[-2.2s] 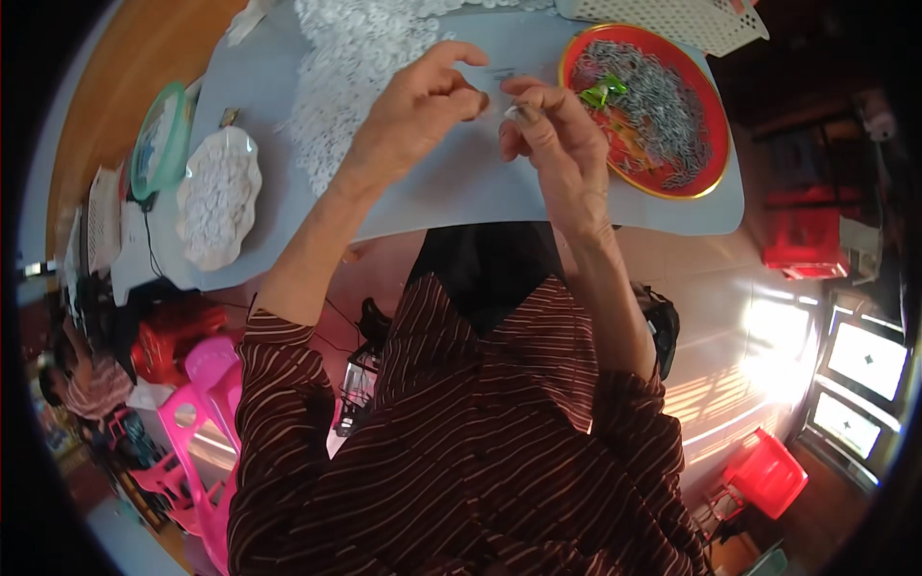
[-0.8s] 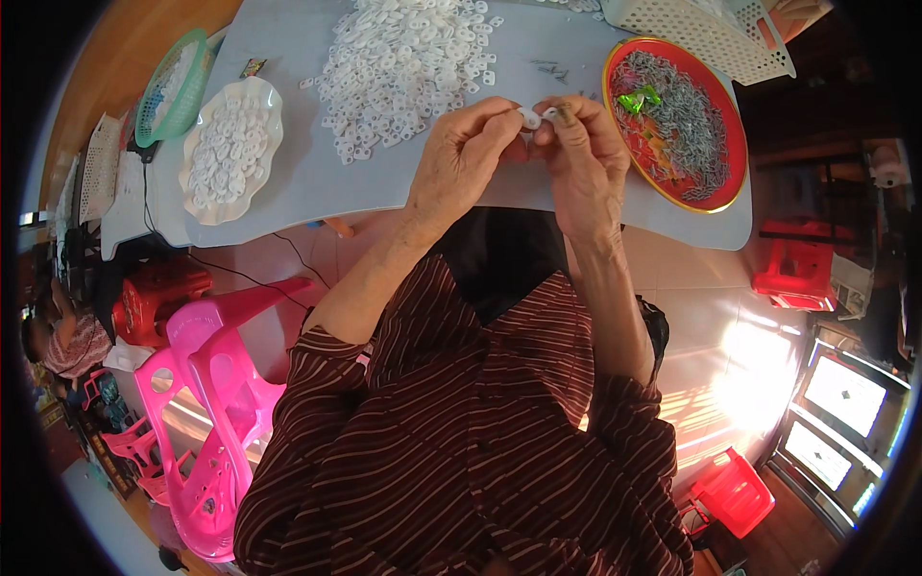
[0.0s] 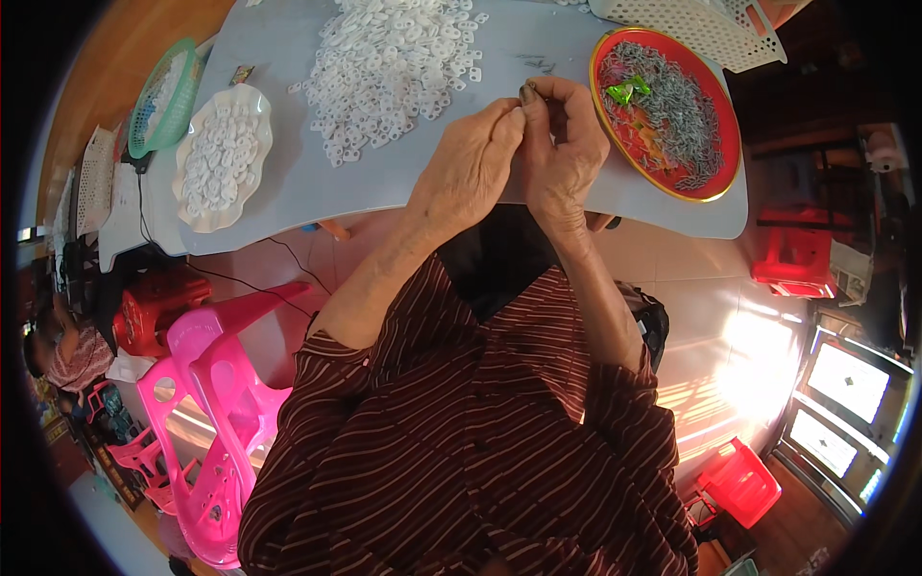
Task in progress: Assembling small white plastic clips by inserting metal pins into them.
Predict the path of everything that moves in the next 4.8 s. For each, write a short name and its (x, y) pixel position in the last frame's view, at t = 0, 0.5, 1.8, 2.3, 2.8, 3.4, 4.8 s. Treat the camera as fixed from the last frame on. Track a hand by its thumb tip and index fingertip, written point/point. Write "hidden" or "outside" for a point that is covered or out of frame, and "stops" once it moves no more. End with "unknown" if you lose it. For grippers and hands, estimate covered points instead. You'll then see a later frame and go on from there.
small white plastic clip half: (524, 94) (523, 117) (531, 119) (530, 120) hidden hidden hidden
left hand: (523, 115)/(519, 123) (498, 103)/(515, 113) (516, 108)/(505, 124) (516, 101)/(507, 118) (507, 107)/(499, 123) (505, 112)/(497, 127) (495, 101)/(506, 136)
right hand: (530, 93)/(537, 91) (534, 114)/(530, 98) (538, 122)/(540, 97) (537, 121)/(539, 95) (503, 142)/(519, 102) (513, 143)/(522, 115) (606, 43)/(599, 35)

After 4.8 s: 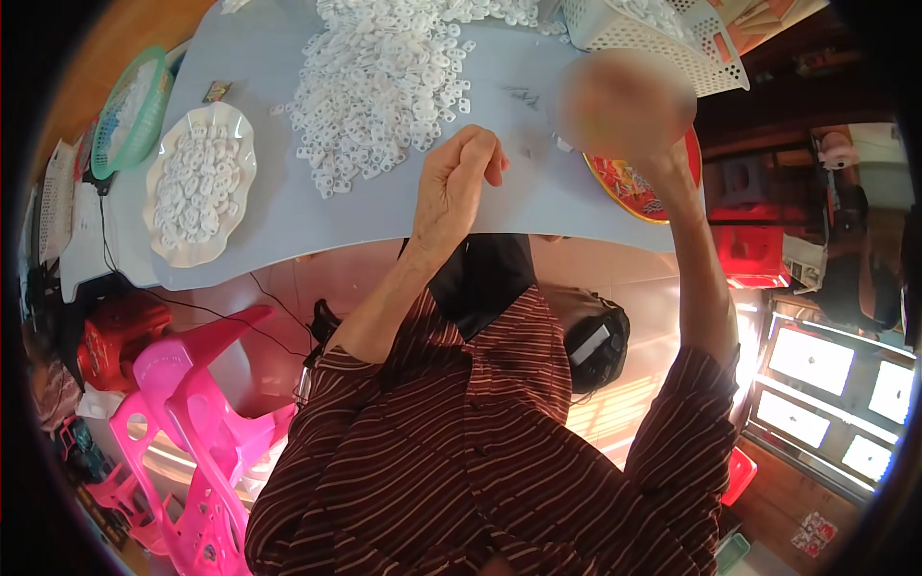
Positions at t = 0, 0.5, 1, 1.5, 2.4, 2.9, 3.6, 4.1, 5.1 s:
small white plastic clip half: hidden hidden hidden hidden hidden hidden (452, 145) (440, 159) (479, 154)
left hand: (487, 137)/(495, 169) (503, 147)/(511, 181) (487, 142)/(497, 174) (465, 149)/(481, 179) (475, 157)/(486, 179) (457, 153)/(475, 177) (446, 150)/(453, 149) (436, 165)/(441, 160) (475, 156)/(477, 155)
right hand: (592, 83)/(585, 73) (577, 160)/(571, 147) (687, 25)/(691, 18) (486, 97)/(478, 88) (473, 112)/(473, 109) (477, 118)/(467, 108) (470, 141)/(463, 136) (472, 123)/(475, 122) (503, 143)/(496, 123)

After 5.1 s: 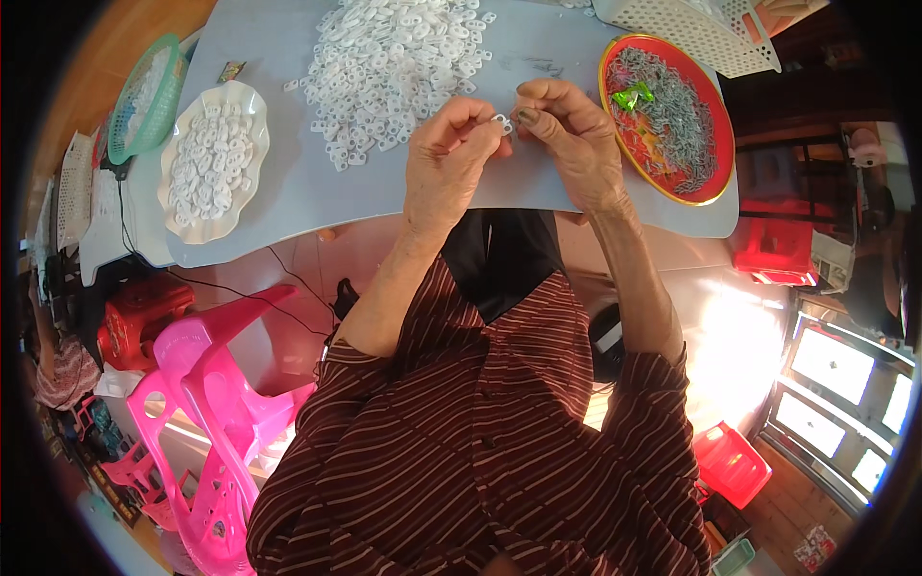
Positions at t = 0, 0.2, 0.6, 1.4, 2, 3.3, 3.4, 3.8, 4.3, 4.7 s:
small white plastic clip half: (501, 124) (506, 125) (504, 126) (507, 132) (507, 120) (525, 106) stops
small white plastic clip half: hidden hidden hidden hidden hidden (501, 50) (506, 70) (509, 102) stops
left hand: (498, 126)/(499, 125) (504, 126)/(503, 127) (503, 127)/(499, 131) (503, 137)/(500, 140) (501, 130)/(503, 132) (490, 58)/(498, 53) (491, 68)/(501, 66) (498, 100)/(509, 90) (500, 108)/(506, 95) (503, 96)/(509, 93)
right hand: (527, 113)/(520, 92) (524, 113)/(522, 84) (519, 117)/(515, 99) (520, 111)/(516, 116) (514, 123)/(514, 121) (534, 108)/(525, 107) (542, 104)/(531, 100) stops

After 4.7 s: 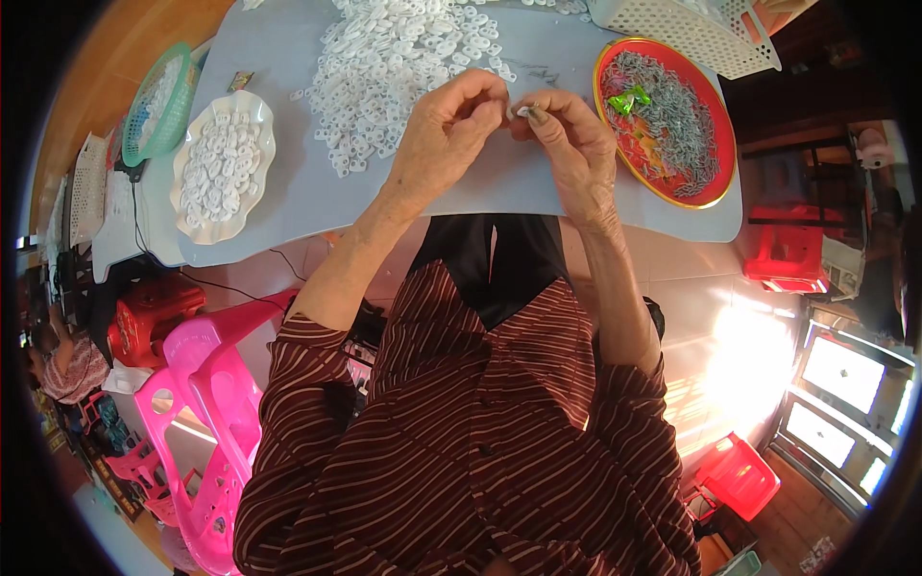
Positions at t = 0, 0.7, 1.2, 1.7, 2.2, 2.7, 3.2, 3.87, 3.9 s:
small white plastic clip half: (509, 109) (515, 93) (517, 94) (530, 101) (520, 112) (521, 120) (526, 121) outside outside
left hand: (497, 103)/(504, 99) (509, 82)/(512, 97) (507, 85)/(505, 108) (519, 91)/(513, 110) (511, 95)/(507, 112) (511, 102)/(500, 123) (514, 106)/(508, 131) (459, 111)/(475, 130) (465, 108)/(481, 127)
right hand: (532, 114)/(522, 106) (523, 118)/(530, 98) (524, 120)/(533, 88) (533, 114)/(536, 87) (506, 130)/(516, 96) (510, 133)/(522, 113) (515, 129)/(525, 114) outside outside

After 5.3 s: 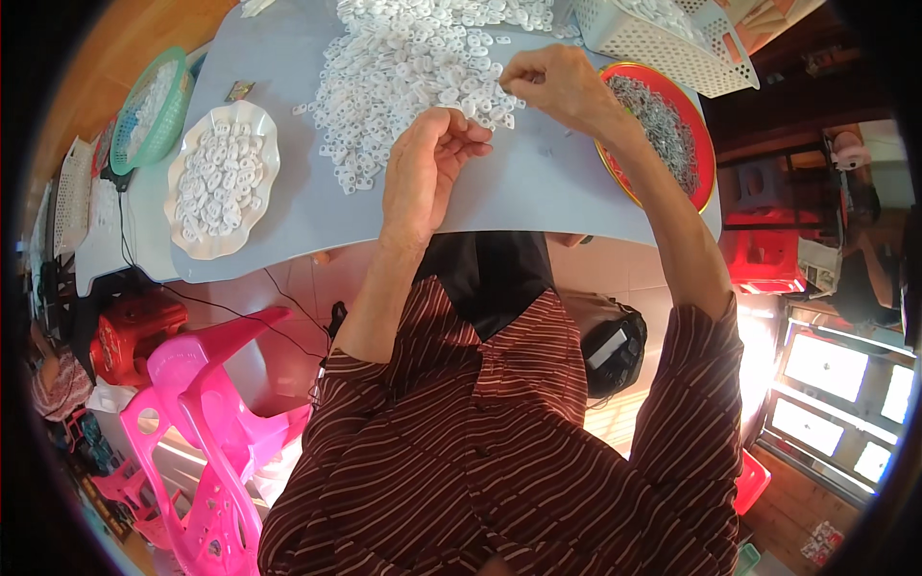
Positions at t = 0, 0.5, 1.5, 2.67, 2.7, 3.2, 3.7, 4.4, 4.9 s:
small white plastic clip half: hidden hidden (506, 127) (509, 134) (509, 134) (501, 151) (506, 154) (509, 158) (527, 160)
small metal pin: hidden hidden hidden hidden hidden (545, 149) (535, 156) (520, 165) (534, 154)
left hand: (441, 111)/(464, 126) (448, 118)/(468, 135) (491, 127)/(504, 130) (504, 136)/(511, 136) (504, 137)/(511, 138) (496, 153)/(504, 156) (501, 156)/(508, 161) (504, 159)/(509, 167) (523, 162)/(526, 170)
right hand: (516, 79)/(513, 75) (505, 117)/(502, 103) (519, 121)/(507, 128) (529, 131)/(517, 133) (529, 131)/(518, 133) (564, 133)/(560, 126) (550, 132)/(548, 127) (533, 164)/(525, 158) (545, 154)/(546, 131)

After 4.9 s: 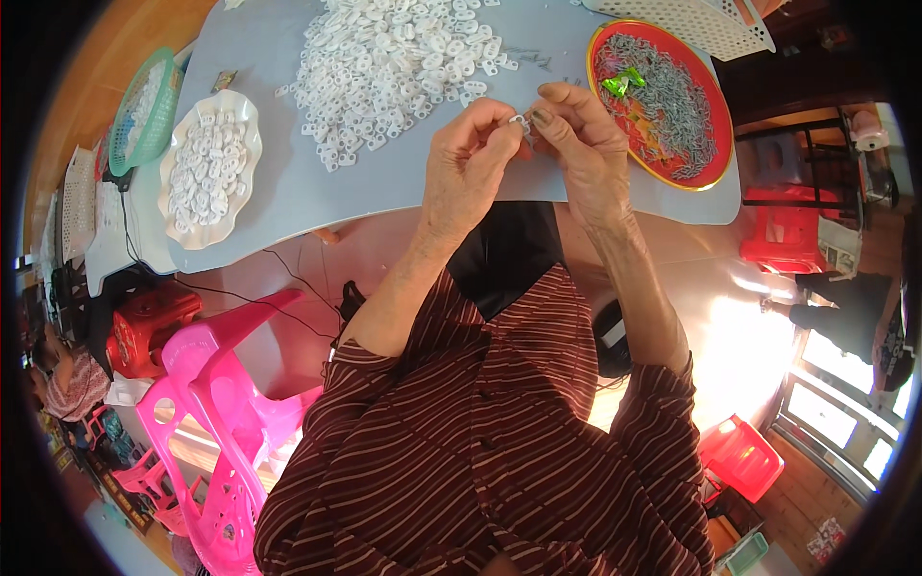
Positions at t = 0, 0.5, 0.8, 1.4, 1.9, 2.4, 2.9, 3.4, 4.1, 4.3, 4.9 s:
small white plastic clip half: (520, 124) (524, 126) (524, 124) (533, 133) (542, 123) (538, 127) (535, 128) (521, 141) (530, 133) (527, 134) hidden
small white plastic clip half: hidden hidden hidden hidden hidden hidden (521, 100) (519, 116) (537, 119) (531, 120) (528, 135)
left hand: (515, 126)/(519, 135) (521, 127)/(521, 137) (527, 129)/(524, 138) (531, 139)/(527, 146) (468, 85)/(472, 73) (467, 91)/(481, 75) (519, 98)/(516, 110) (512, 115)/(507, 121) (529, 112)/(516, 131) (523, 112)/(515, 131) (520, 117)/(502, 136)
right hand: (540, 116)/(540, 92) (541, 121)/(543, 96) (543, 121)/(541, 100) (542, 127)/(536, 129) (548, 120)/(540, 123) (547, 126)/(540, 127) (541, 132)/(537, 114) (523, 143)/(529, 105) (534, 135)/(538, 110) (532, 137)/(539, 110) (511, 151)/(525, 120)

